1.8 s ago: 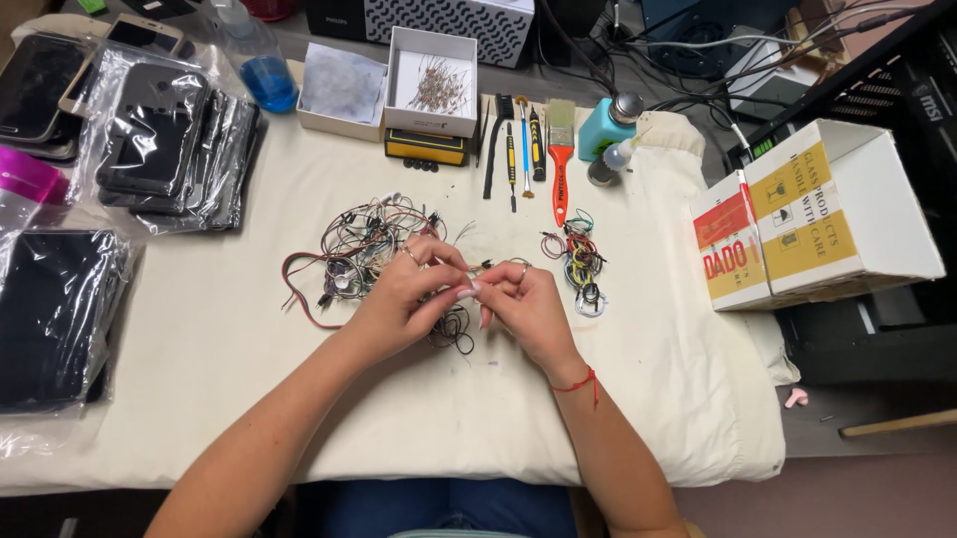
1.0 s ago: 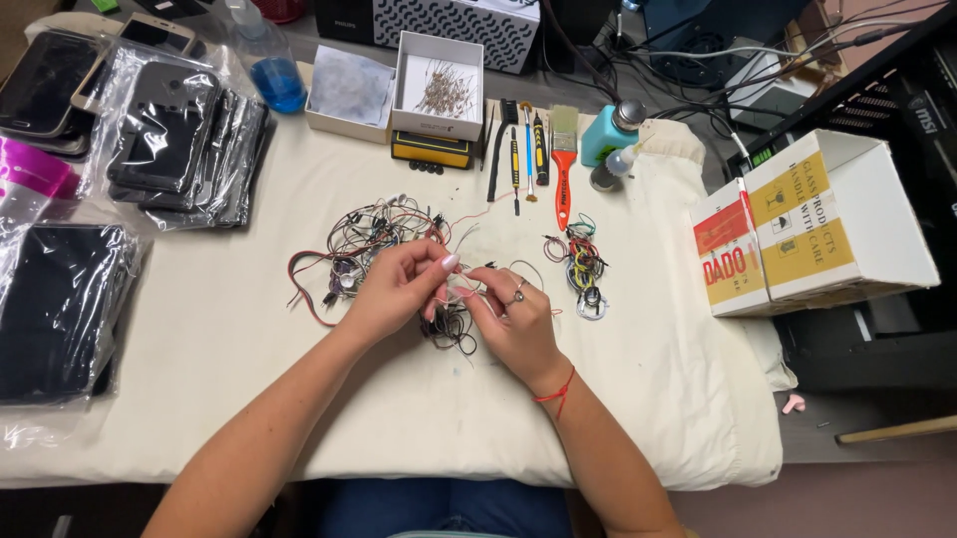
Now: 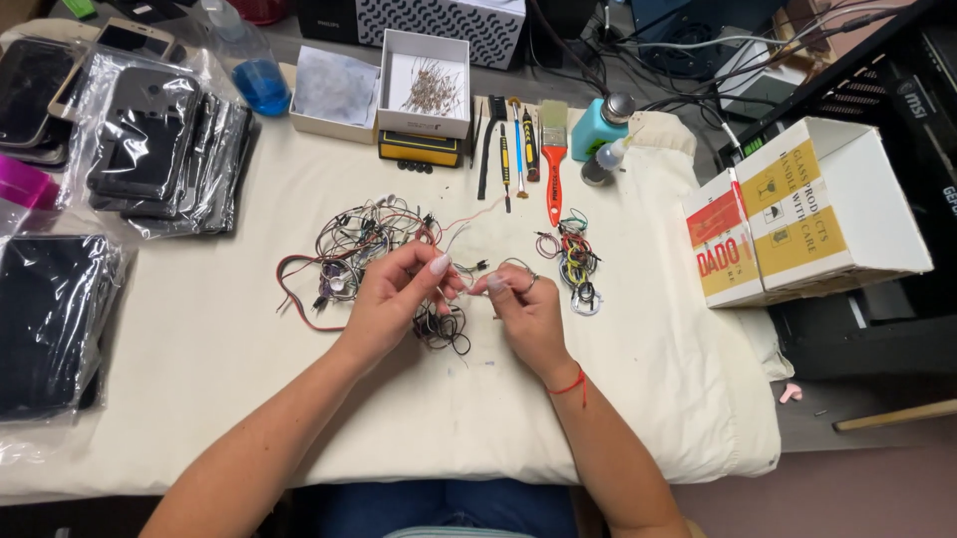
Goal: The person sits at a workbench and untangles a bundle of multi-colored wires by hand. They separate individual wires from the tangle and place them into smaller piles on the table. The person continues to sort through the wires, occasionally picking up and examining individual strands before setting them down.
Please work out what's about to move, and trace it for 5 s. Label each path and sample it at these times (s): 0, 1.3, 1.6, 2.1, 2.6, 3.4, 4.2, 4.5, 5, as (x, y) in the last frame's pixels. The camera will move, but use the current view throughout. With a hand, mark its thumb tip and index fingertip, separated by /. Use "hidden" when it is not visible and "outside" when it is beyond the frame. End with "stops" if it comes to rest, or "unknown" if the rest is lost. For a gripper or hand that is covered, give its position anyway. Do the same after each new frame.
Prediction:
left hand: (447, 260)/(456, 271) (436, 254)/(444, 263) (436, 252)/(441, 261) (433, 248)/(441, 258) (439, 254)/(443, 266) (450, 279)/(449, 284) (429, 248)/(435, 257) (433, 249)/(438, 260) (437, 260)/(438, 272)
right hand: (491, 275)/(472, 294) (457, 315)/(451, 296) (469, 301)/(457, 292) (461, 307)/(463, 282) (474, 288)/(475, 282) (485, 270)/(491, 267) (466, 305)/(469, 293) (475, 290)/(479, 294) (512, 253)/(498, 278)

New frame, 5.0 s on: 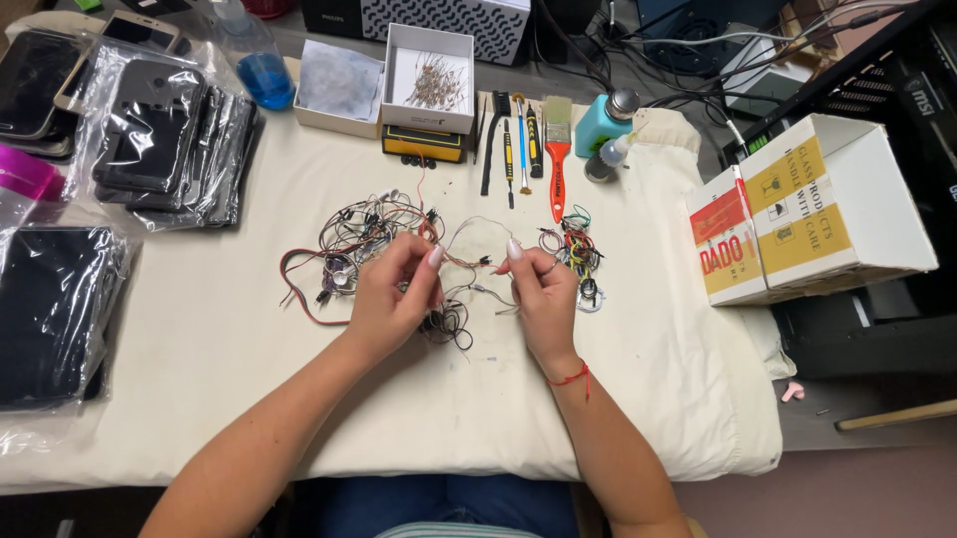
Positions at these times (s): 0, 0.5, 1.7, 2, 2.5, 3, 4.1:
thin orange and white twisted wire: (446, 262) (455, 280) (439, 258) (451, 262) (437, 262) (433, 269) (439, 255)
left hand: (438, 255)/(439, 267) (448, 280)/(449, 287) (402, 229)/(410, 238) (418, 245)/(424, 254) (397, 232)/(409, 240) (403, 224)/(409, 233) (396, 234)/(408, 243)
right hand: (512, 249)/(499, 273) (502, 255)/(507, 253) (502, 267)/(477, 271) (488, 261)/(492, 258) (467, 286)/(469, 286) (464, 309)/(475, 304) (486, 266)/(474, 272)

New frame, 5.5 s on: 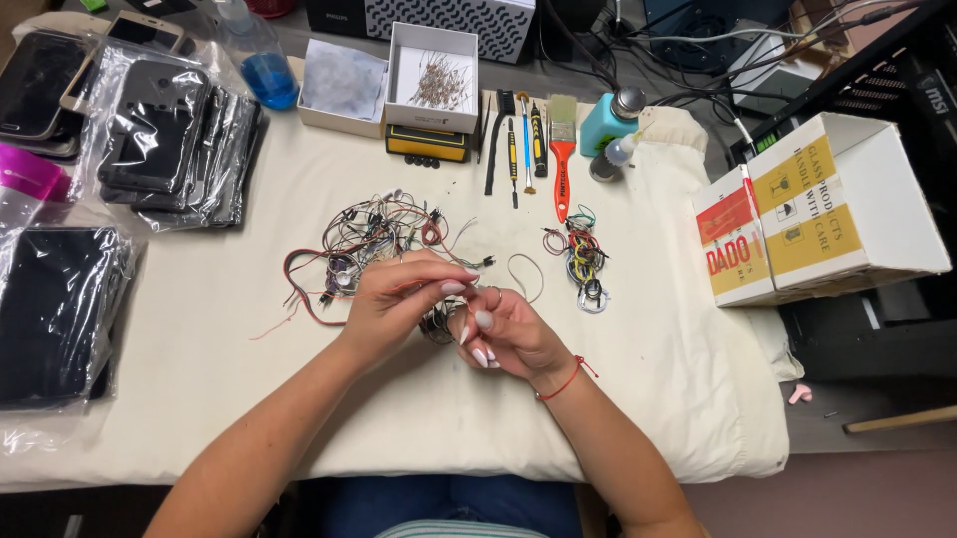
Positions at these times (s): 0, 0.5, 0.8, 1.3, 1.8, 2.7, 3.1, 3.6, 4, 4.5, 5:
thin orange and white twisted wire: (462, 290) (450, 274) (455, 262) (465, 271) (477, 277) (455, 261) (461, 287) (451, 276) (460, 280) (460, 274) (456, 287)
left hand: (461, 283)/(472, 278) (450, 256)/(462, 252) (446, 247)/(461, 247) (466, 274)/(478, 282) (471, 278)/(488, 279) (442, 242)/(462, 246) (456, 298)/(476, 261) (452, 255)/(446, 280) (464, 275)/(473, 232) (455, 261)/(469, 270) (450, 298)/(471, 284)
right hand: (473, 315)/(463, 336) (456, 297)/(463, 305) (472, 282)/(478, 291) (496, 269)/(510, 307) (492, 268)/(501, 299) (478, 273)/(481, 282) (477, 272)/(486, 283) (460, 296)/(465, 303) (470, 286)/(472, 295) stops

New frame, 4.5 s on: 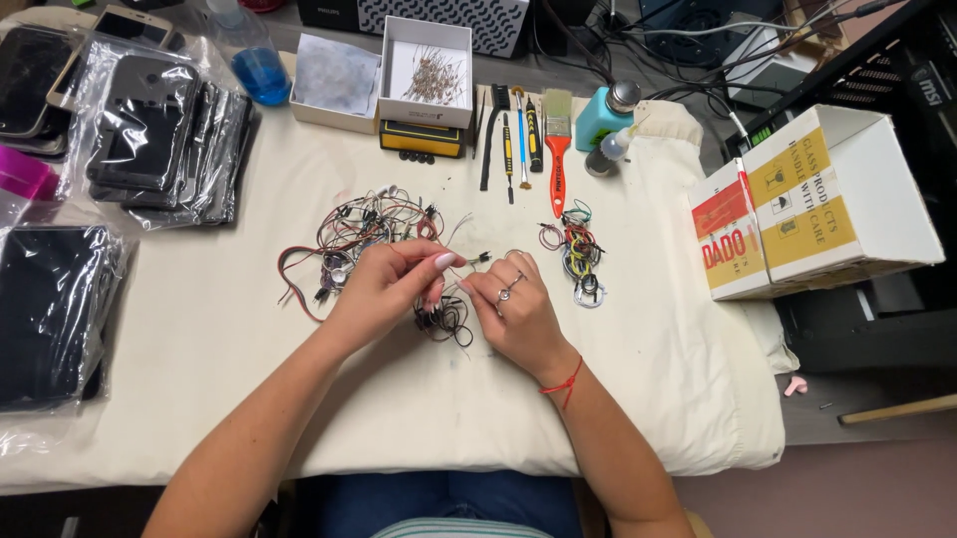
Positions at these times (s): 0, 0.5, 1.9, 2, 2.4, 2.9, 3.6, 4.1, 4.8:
thin orange and white twisted wire: (452, 272) (447, 285) (446, 280) (459, 282) (455, 274) (454, 291) (458, 311) (451, 306) (451, 283)
left hand: (446, 259)/(461, 268) (442, 296)/(463, 282) (442, 274)/(464, 240) (456, 294)/(468, 253) (448, 274)/(454, 277) (449, 290)/(451, 284) (458, 311)/(460, 302) (457, 302)/(459, 293) (449, 276)/(446, 271)
right hand: (462, 279)/(466, 288) (462, 281)/(467, 288) (462, 287)/(461, 296) (469, 279)/(467, 290) (477, 288)/(460, 314) (489, 300)/(465, 328) (467, 336)/(460, 343) (457, 331)/(456, 332) (451, 307)/(456, 312)

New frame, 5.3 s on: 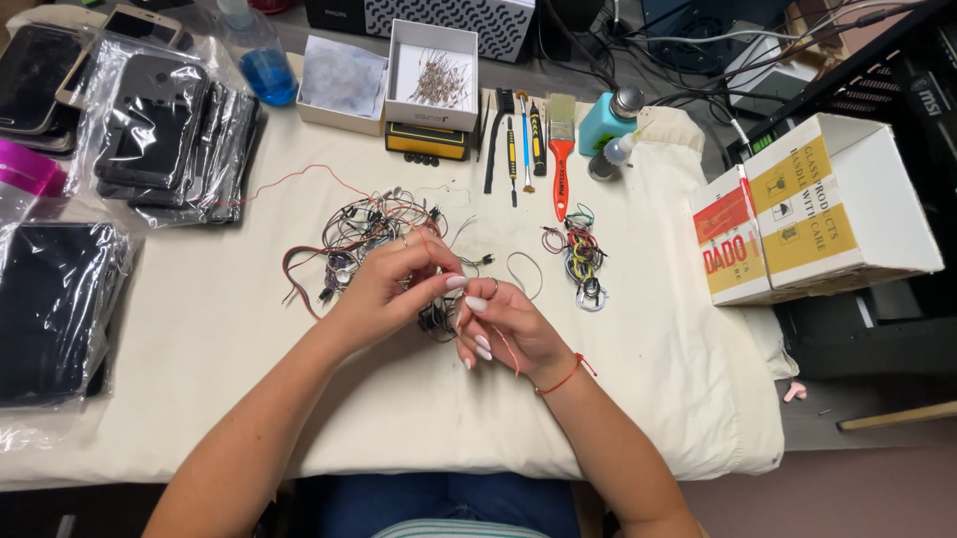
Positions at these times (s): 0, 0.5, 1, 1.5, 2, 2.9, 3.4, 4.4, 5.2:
thin orange and white twisted wire: (462, 285) (460, 284) (450, 264) (452, 276) (449, 274) (467, 290) (460, 286) (457, 269) (455, 290)
left hand: (459, 281)/(464, 277) (457, 275)/(456, 274) (445, 258)/(445, 253) (450, 264)/(451, 260) (446, 256)/(446, 257) (466, 292)/(467, 277) (459, 277)/(455, 277) (451, 260)/(462, 252) (455, 280)/(450, 281)
right hand: (470, 301)/(459, 319) (467, 298)/(476, 310) (474, 288)/(457, 290) (462, 300)/(458, 300) (464, 292)/(459, 287) (473, 290)/(461, 292) (464, 302)/(458, 308) (474, 290)/(458, 298) (454, 312)/(453, 316)

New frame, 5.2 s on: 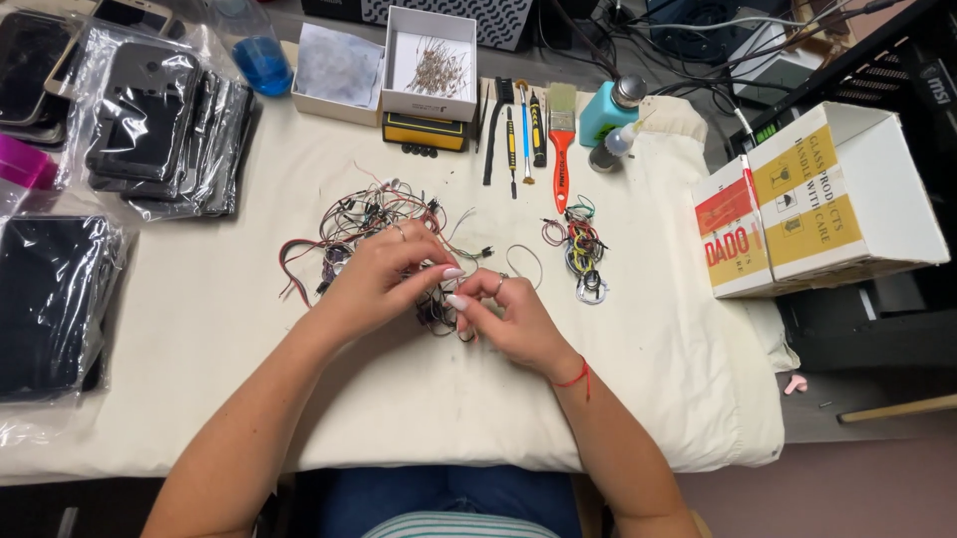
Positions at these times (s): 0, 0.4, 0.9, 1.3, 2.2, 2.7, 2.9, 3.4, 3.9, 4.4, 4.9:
thin orange and white twisted wire: (455, 282) (463, 263) (461, 259) (456, 264) (442, 255) (469, 272) (465, 278) (466, 261) (458, 283) (464, 276) (465, 278)
left hand: (454, 273)/(449, 274) (450, 266)/(449, 279) (453, 263)/(452, 265) (450, 262)/(460, 258) (430, 230)/(425, 243) (452, 272)/(467, 266) (452, 268)/(459, 272) (444, 258)/(449, 266) (449, 258)/(452, 266) (454, 288)/(452, 283) (455, 297)/(459, 287)
right hand: (453, 305)/(453, 309) (472, 262)/(475, 265) (488, 259)/(475, 264) (472, 297)/(463, 308) (464, 280)/(462, 278) (466, 283)/(469, 286) (465, 287)/(468, 289) (501, 264)/(472, 283) (461, 311)/(467, 315) (481, 262)/(481, 262) (493, 260)/(492, 245)

